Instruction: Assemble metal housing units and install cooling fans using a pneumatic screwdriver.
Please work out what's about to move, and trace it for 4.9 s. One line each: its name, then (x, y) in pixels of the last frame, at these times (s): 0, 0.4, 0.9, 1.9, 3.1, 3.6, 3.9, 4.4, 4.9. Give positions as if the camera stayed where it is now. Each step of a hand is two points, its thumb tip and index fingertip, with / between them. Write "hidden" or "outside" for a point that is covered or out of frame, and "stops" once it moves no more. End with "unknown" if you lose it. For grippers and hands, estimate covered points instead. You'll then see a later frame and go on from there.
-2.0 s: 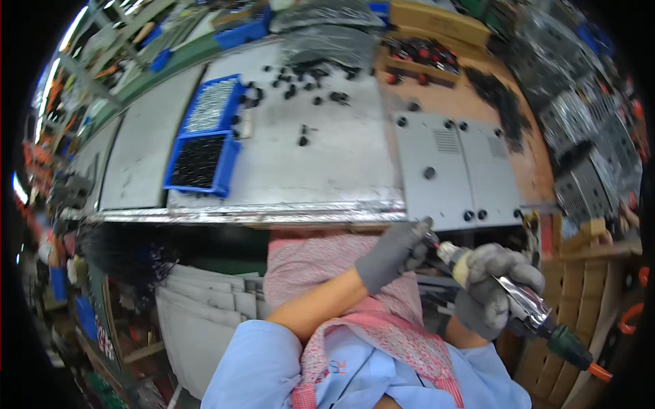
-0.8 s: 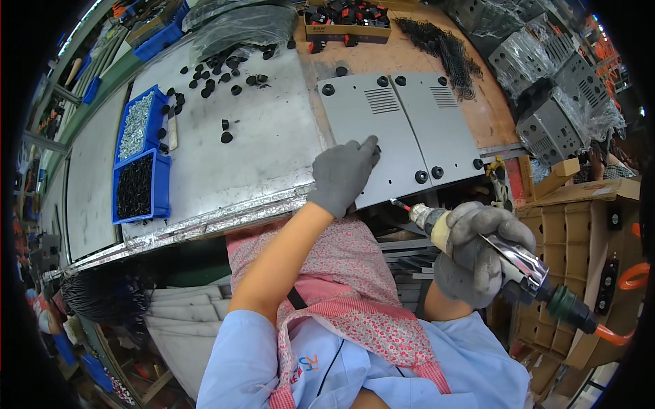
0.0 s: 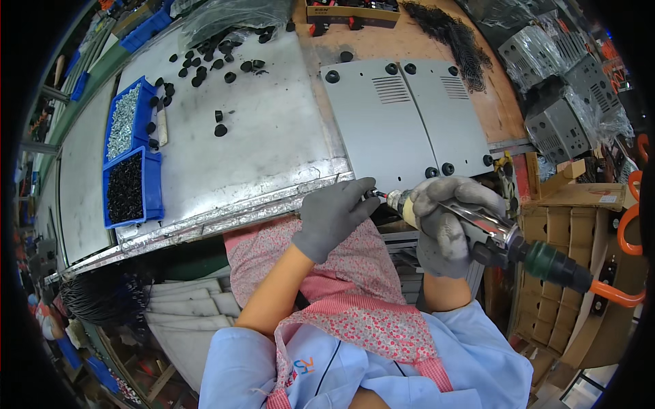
pneumatic screwdriver: (486, 231) (464, 211) (485, 253) (435, 238) (436, 238) (434, 240) (432, 235) (415, 253) (407, 250)
left hand: (374, 201)/(369, 185) (373, 202)/(370, 183) (378, 213)/(369, 196) (318, 137)/(335, 125) (348, 165)/(359, 166) (356, 167)/(366, 169) (359, 167)/(370, 167) (364, 172)/(375, 174) (374, 175)/(386, 180)
right hand: (450, 222)/(472, 192) (412, 205)/(429, 172) (448, 264)/(467, 209) (420, 256)/(451, 222) (423, 250)/(446, 228) (421, 254)/(443, 231) (419, 247)/(444, 225) (404, 272)/(427, 235) (394, 273)/(417, 233)

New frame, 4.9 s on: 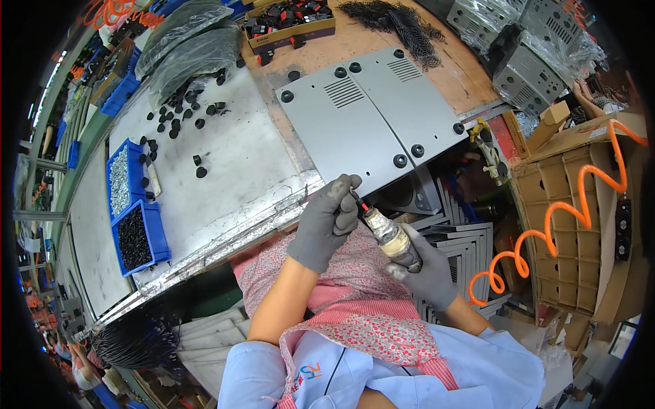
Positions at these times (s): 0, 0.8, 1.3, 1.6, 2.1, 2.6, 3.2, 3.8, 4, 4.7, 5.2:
pneumatic screwdriver: (396, 243) (418, 252) (423, 253) (432, 236) (443, 221) (443, 218) (422, 254) (404, 265) (396, 267) (399, 252) (399, 248)
gray L-shaped metal housing: (342, 133) (342, 133) (342, 133) (342, 133) (342, 133) (342, 133) (342, 133) (342, 133) (342, 133) (361, 125) (363, 123)
left hand: (340, 179)/(356, 181) (378, 184)/(392, 185) (388, 184)/(400, 190) (389, 198)/(398, 202) (374, 213)/(382, 209) (374, 206)/(381, 216) (360, 203)/(370, 209) (355, 205)/(369, 213) (353, 210)/(368, 215) (360, 196)/(383, 198) (362, 194)/(383, 195)
right hand: (387, 269)/(403, 225) (413, 277)/(417, 239) (420, 279)/(420, 246) (425, 257)/(432, 227) (434, 239)/(451, 211) (428, 239)/(451, 209) (416, 277)/(435, 235) (401, 289)/(411, 248) (394, 289)/(399, 252) (394, 275)/(408, 241) (390, 271)/(409, 237)

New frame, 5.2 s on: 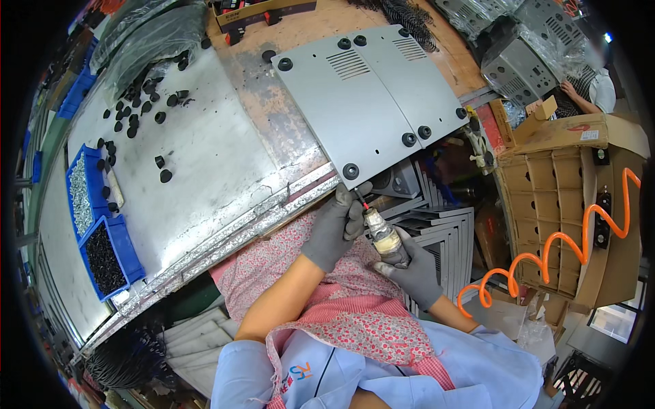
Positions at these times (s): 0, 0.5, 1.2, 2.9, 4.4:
pneumatic screwdriver: (388, 243) (394, 246) (506, 163) (531, 127) (531, 127)
gray L-shaped metal housing: (347, 109) (350, 108) (349, 112) (349, 112) (219, 142)
gray L-shaped metal housing: (413, 83) (413, 83) (413, 83) (413, 83) (395, 92)
left hand: (346, 187)/(366, 186) (343, 184)/(357, 187) (336, 222)/(347, 207) (70, 212)/(68, 198) (165, 231)/(155, 190)
right hand: (378, 266)/(395, 228) (381, 265)/(401, 225) (500, 166)/(506, 144) (475, 124)/(471, 118) (359, 146)/(368, 139)

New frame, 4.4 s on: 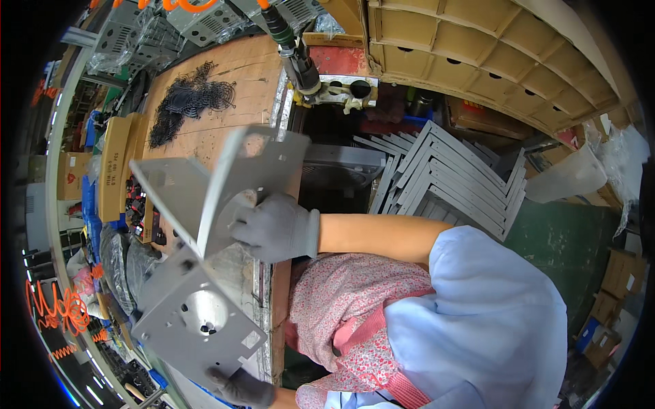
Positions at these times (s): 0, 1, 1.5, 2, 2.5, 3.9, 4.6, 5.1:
pneumatic screwdriver: (295, 59) (295, 59) (295, 59) (291, 57) (272, 29) hidden hidden (357, 8)
gray L-shaped metal housing: (194, 317) (199, 278) (196, 272) (192, 276) (187, 280) (211, 293) (223, 298) (221, 302)
gray L-shaped metal housing: (217, 194) (210, 216) stops
left hand: (206, 370)/(194, 356) (211, 307)/(193, 304) (209, 306)/(192, 302) (213, 299)/(194, 297) (219, 299)/(198, 297) (202, 322)/(186, 319) (195, 330)/(182, 328) (200, 336)/(188, 336)
right hand: (248, 242)/(247, 232) (327, 140)/(319, 120) (331, 119)/(325, 109) (299, 52)/(307, 31) outside (379, 137)/(375, 133) (407, 115)/(404, 107) (403, 102)/(401, 95)

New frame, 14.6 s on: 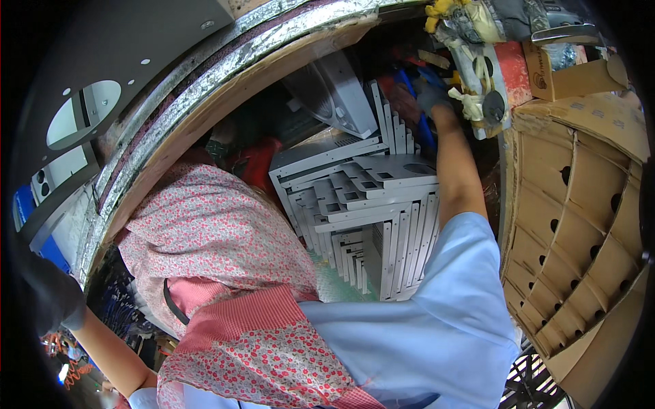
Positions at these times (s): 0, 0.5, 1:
right hand: (415, 91)/(414, 82) (431, 87)/(427, 76) (440, 85)/(437, 80)

